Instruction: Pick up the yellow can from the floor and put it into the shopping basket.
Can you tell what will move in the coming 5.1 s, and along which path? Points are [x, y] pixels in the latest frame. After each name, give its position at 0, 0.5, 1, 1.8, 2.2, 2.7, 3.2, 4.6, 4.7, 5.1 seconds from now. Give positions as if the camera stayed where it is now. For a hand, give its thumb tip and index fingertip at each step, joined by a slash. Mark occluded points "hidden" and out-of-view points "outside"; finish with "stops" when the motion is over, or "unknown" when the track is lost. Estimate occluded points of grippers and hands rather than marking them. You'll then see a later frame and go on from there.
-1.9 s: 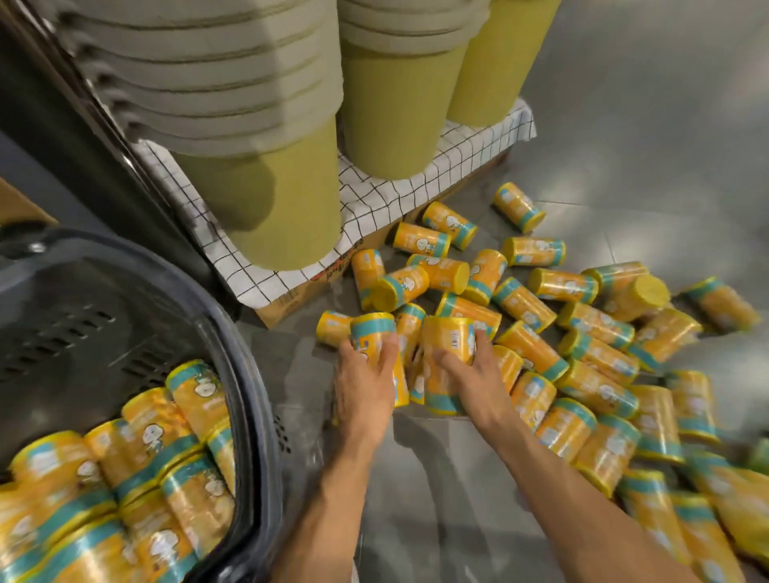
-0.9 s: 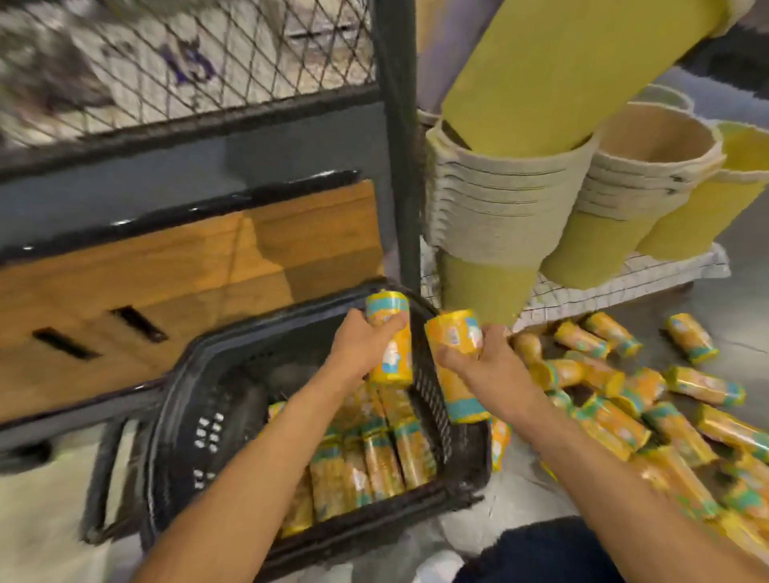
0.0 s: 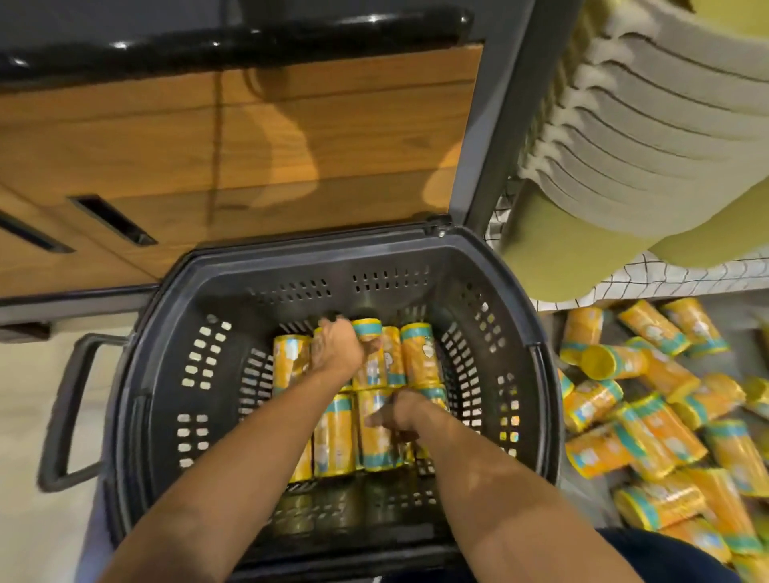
yellow can with teal band: hidden hidden [530, 411] [530, 411] [526, 415] [571, 447] outside [404, 353] [405, 354] [406, 365]
yellow can with teal band: [583, 444] [583, 444] [583, 444] [583, 444] [595, 444] [629, 473] outside [409, 427] stops
left hand: [385, 337]/[344, 332] [366, 324]/[355, 322] [503, 307]/[513, 290] [603, 452]/[604, 433] [541, 410]/[508, 385] [597, 451]/[558, 430] outside [417, 339]/[380, 325] [414, 339]/[382, 329] [418, 312]/[424, 314]
right hand: [354, 424]/[379, 410] [391, 367]/[407, 365] [575, 298]/[580, 298] [677, 495]/[693, 496] [599, 452]/[623, 459] [628, 466]/[645, 468] outside [392, 419]/[412, 415] [396, 411]/[416, 411] [436, 334]/[451, 357]

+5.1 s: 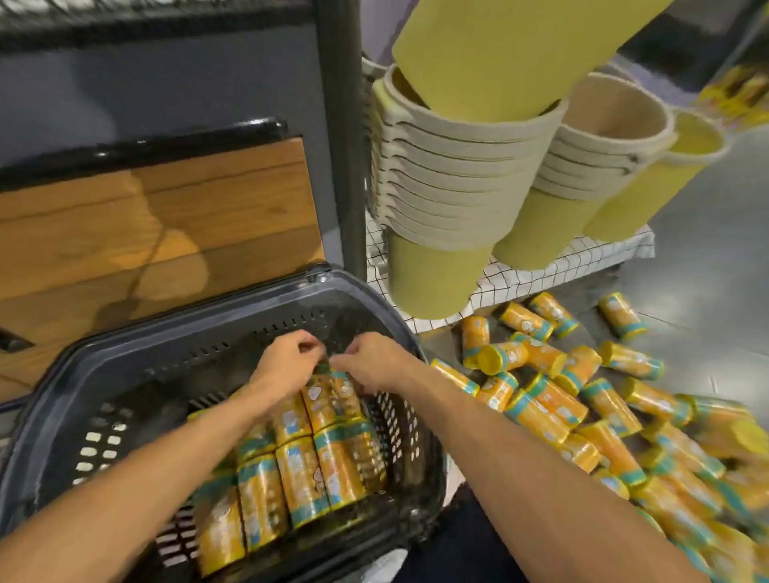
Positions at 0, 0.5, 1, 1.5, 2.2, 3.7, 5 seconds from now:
yellow can with teal band: [577, 468] [577, 468] [577, 468] [577, 468] [579, 476] [328, 359] [346, 383]
yellow can with teal band: outside outside outside outside outside [361, 445] [370, 453]
left hand: [318, 349]/[325, 350] [364, 378]/[368, 381] [636, 476]/[647, 459] [599, 484]/[593, 469] [592, 493]/[561, 450] [345, 360]/[315, 374] [340, 324]/[342, 321]
right hand: [330, 361]/[348, 378] [565, 361]/[553, 370] [692, 499]/[681, 501] outside outside [331, 428]/[361, 416] [362, 361]/[371, 367]

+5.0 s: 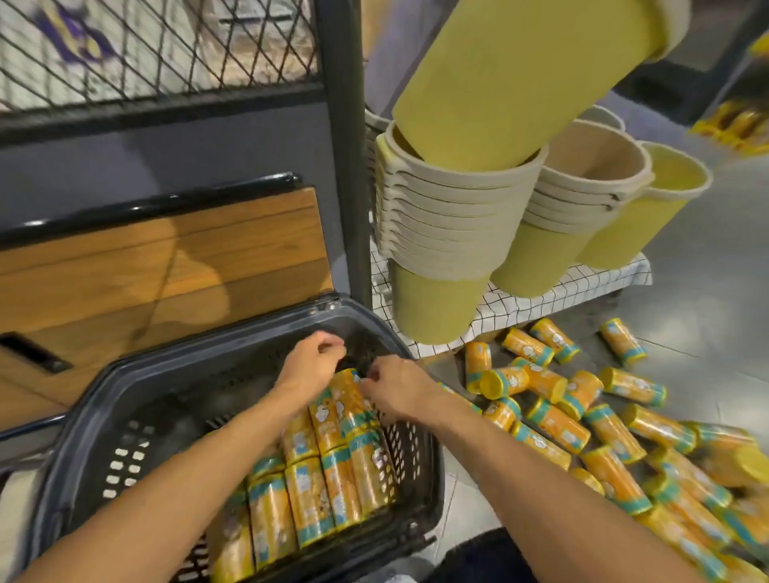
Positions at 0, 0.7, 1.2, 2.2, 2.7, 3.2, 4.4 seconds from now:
yellow can with teal band: [459, 407] [459, 407] [459, 407] [465, 413] [547, 449] [634, 381] [317, 406]
yellow can with teal band: [557, 503] [557, 503] [557, 503] [569, 502] [616, 502] [697, 427] [343, 476]
left hand: [345, 348]/[347, 345] [575, 416]/[577, 403] [503, 411]/[500, 399] [483, 420]/[451, 401] [578, 431]/[527, 416] [686, 347]/[611, 342] [326, 375]/[299, 402]
right hand: [364, 382]/[373, 389] [629, 430]/[632, 433] [576, 474]/[607, 485] [568, 479]/[593, 501] [632, 486]/[644, 492] [735, 421]/[730, 422] [311, 476]/[350, 451]

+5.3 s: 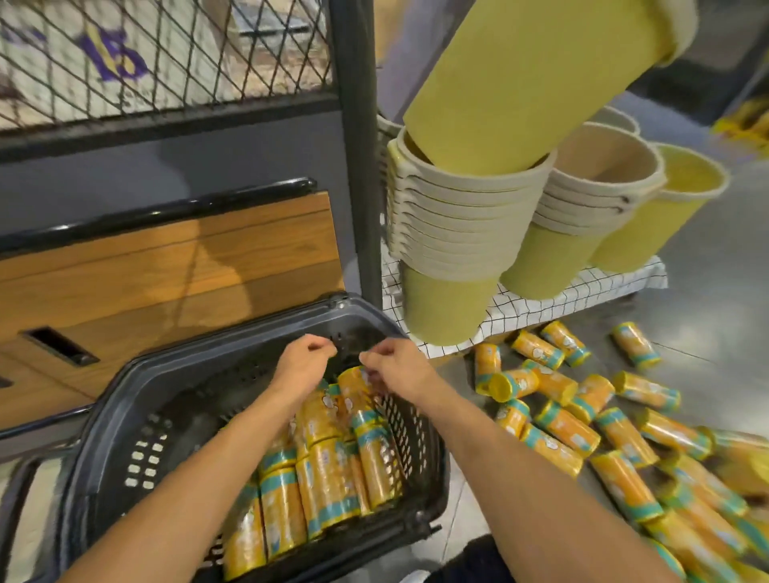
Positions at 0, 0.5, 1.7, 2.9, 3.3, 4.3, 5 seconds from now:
yellow can with teal band: [644, 580] [644, 580] [647, 580] [396, 329] [261, 382] [282, 424] [284, 430]
yellow can with teal band: hidden hidden outside [505, 423] [312, 444] [286, 493] [291, 507]
left hand: [336, 349]/[335, 348] [565, 368]/[565, 359] outside/[632, 559] [415, 319]/[390, 318] [274, 375]/[256, 382] [300, 415]/[263, 416] [299, 393]/[290, 402]
right hand: [362, 362]/[367, 370] [654, 384]/[652, 385] outside [451, 388]/[476, 390] [281, 434]/[320, 427] [267, 494]/[302, 469] [322, 402]/[334, 403]

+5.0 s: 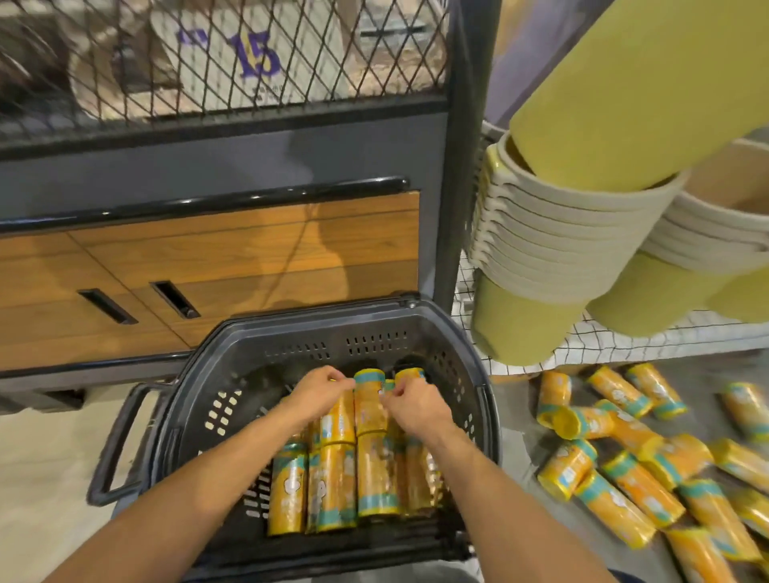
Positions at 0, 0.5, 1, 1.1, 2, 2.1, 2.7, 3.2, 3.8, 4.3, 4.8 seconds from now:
yellow can with teal band: [615, 508] [615, 508] [615, 508] [615, 508] [635, 538] [649, 554] outside [384, 349] [292, 399] [301, 410] [298, 413]
yellow can with teal band: outside outside outside outside outside outside outside [478, 430] [291, 474] [294, 479] [291, 511]
left hand: [359, 381]/[348, 387] [670, 412]/[661, 398] outside outside [658, 566]/[648, 514] [689, 577]/[660, 514] outside [414, 307]/[399, 310] [311, 375]/[284, 385] [306, 403]/[297, 405] [324, 351]/[330, 350]
right hand: [379, 395]/[390, 398] [767, 449]/[762, 450] outside outside outside outside outside [436, 387]/[471, 374] [266, 459]/[303, 454] [302, 462]/[318, 444] [365, 360]/[372, 360]

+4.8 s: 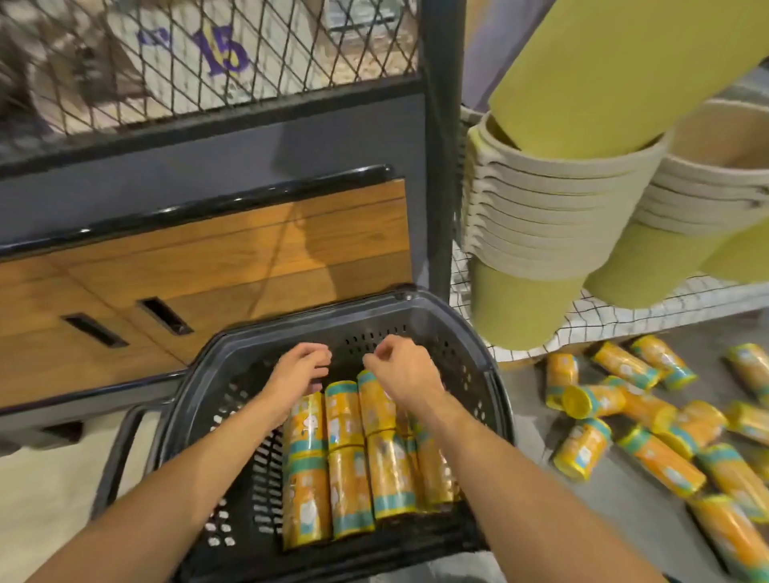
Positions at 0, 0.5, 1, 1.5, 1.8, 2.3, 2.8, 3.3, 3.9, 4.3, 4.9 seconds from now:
yellow can with teal band: outside outside outside outside outside outside outside [484, 323] [263, 406] [275, 418] [274, 421]
yellow can with teal band: outside outside outside outside outside outside outside [605, 387] [296, 476] [270, 500] [271, 500]
left hand: [324, 353]/[330, 351] [616, 368]/[610, 355] outside outside outside outside outside [521, 332]/[476, 307] [287, 395]/[246, 400] [293, 414]/[249, 405] [278, 391]/[256, 405]
right hand: [366, 357]/[374, 357] [719, 398]/[722, 390] outside outside outside outside outside [574, 350]/[591, 361] [264, 465]/[303, 455] [235, 489]/[280, 497] [295, 457]/[313, 459]

